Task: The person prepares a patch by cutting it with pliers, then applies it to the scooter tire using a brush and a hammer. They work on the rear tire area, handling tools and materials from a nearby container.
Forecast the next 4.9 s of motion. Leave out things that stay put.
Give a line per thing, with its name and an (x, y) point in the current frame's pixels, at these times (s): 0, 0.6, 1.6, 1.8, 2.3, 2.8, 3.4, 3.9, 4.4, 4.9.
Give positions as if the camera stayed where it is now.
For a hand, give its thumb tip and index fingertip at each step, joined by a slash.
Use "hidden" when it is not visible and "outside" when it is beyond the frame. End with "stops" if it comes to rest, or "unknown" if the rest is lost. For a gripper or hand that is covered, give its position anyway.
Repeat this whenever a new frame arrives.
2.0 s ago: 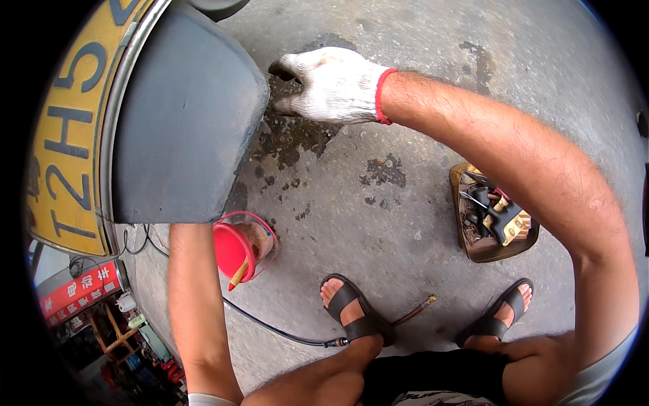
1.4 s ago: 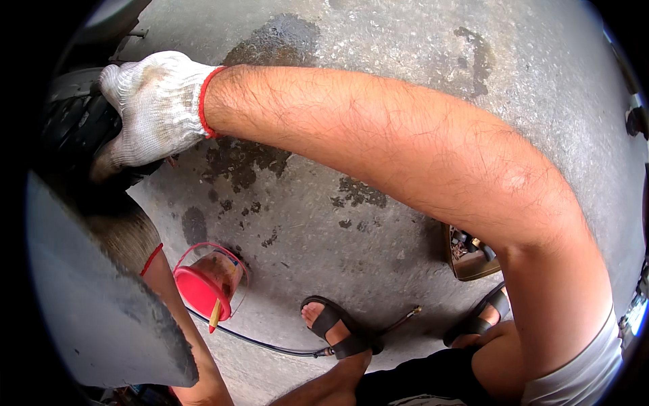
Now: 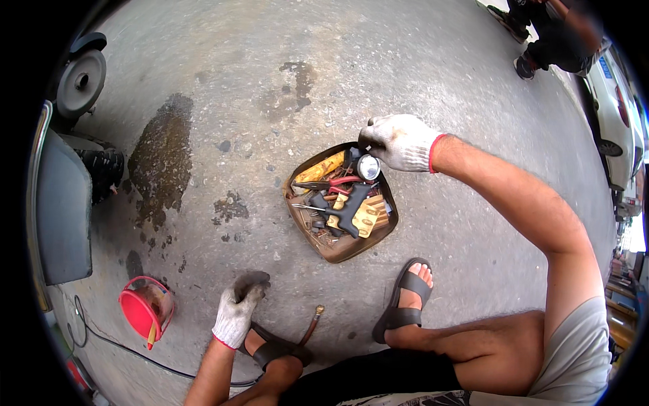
black flashlight with silver rim: (366, 166) (374, 167) (426, 219) (423, 217) (421, 220) (407, 206) hidden hidden hidden hidden
silver folding knife: hidden hidden hidden hidden hidden hidden (243, 249) (224, 256) (203, 242) (165, 205)
red-handled pliers: (330, 185) (330, 185) (330, 185) (330, 185) (330, 185) (361, 204) hidden hidden hidden hidden
left hand: (260, 290)/(265, 277) (252, 289)/(256, 277) (371, 189)/(364, 181) (363, 190)/(361, 177) (364, 186)/(357, 170) (354, 168)/(350, 161) (216, 228)/(226, 236) (209, 263)/(201, 246) (192, 253)/(189, 239) (137, 202)/(139, 190)
right hand: (373, 150)/(368, 143) (380, 171)/(362, 157) (437, 228)/(424, 213) (433, 226)/(421, 211) (431, 229)/(419, 213) (413, 219)/(406, 197) (293, 225)/(297, 208) (219, 245)/(233, 241) (222, 242)/(205, 229) (195, 163)/(183, 167)

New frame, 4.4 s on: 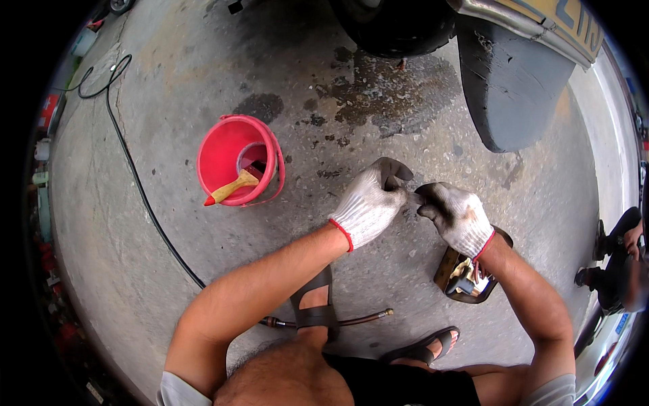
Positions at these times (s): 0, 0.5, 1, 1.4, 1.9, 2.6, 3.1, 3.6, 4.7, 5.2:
silver folding knife: (414, 197) (430, 142) (442, 85) (441, 62) (446, 65) (443, 63) (437, 63) hidden hidden hidden
left hand: (400, 194)/(403, 180) (398, 97)/(401, 91) (402, 67)/(409, 64) (419, 64)/(427, 63) (420, 63)/(427, 65) (419, 63)/(426, 62) (417, 65)/(424, 66) (418, 66)/(424, 68) (424, 69)/(427, 71) (423, 64)/(430, 71)
right hand: (426, 215)/(423, 190) (466, 149)/(455, 137) (467, 102)/(461, 96) (461, 77)/(455, 70) (465, 75)/(461, 64) (461, 68)/(459, 62) (456, 65)/(453, 61) (450, 65)/(445, 53) (455, 75)/(454, 68) (454, 65)/(451, 59)

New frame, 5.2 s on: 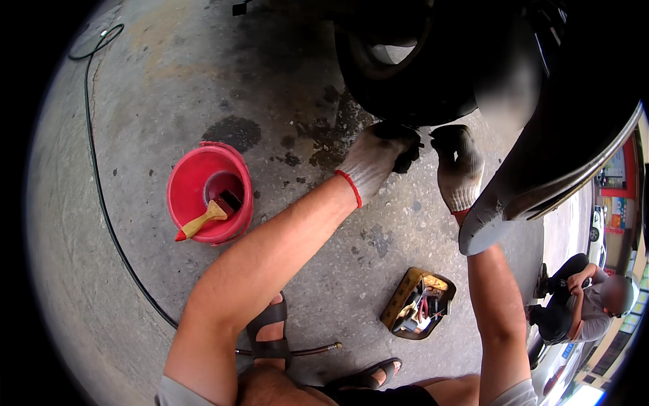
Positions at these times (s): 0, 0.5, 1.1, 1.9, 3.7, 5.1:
silver folding knife: hidden hidden hidden (419, 142) (426, 294) (428, 299)
left hand: (413, 135)/(417, 143) (415, 138)/(417, 142) (415, 137)/(417, 142) (403, 191)/(399, 197) (410, 305)/(415, 298) (320, 258)/(324, 251)
right hand: (440, 140)/(439, 135) (432, 141)/(431, 136) (436, 140)/(437, 134) (430, 158)/(432, 155) (440, 317)/(447, 308) (459, 304)/(465, 299)

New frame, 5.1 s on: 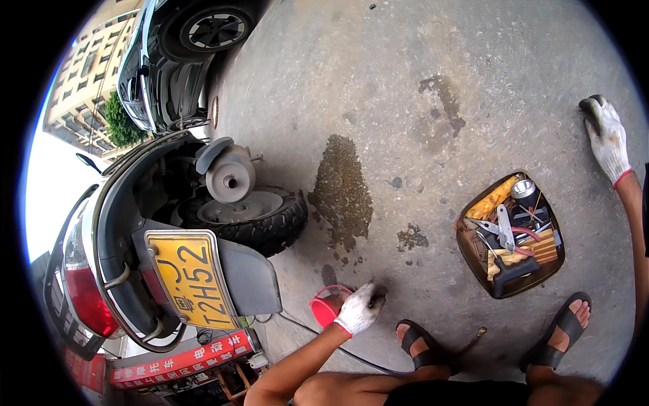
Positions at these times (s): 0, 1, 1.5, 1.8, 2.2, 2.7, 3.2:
brown rectangular tool tray: (510, 234) (510, 234) (510, 234) (510, 234) (507, 231) (526, 239) (536, 220)
left hand: (380, 299)/(382, 291) (405, 305)/(402, 298) (393, 319)/(396, 311) (392, 312)/(395, 305) (396, 311)/(399, 305) (435, 316)/(439, 296) (319, 336)/(329, 336)
right hand: (593, 121)/(589, 105) (579, 110)/(574, 90) (575, 152)/(570, 138) (553, 212)/(556, 198) (552, 220)/(558, 208) (581, 215)/(572, 196) (580, 189)/(578, 180)

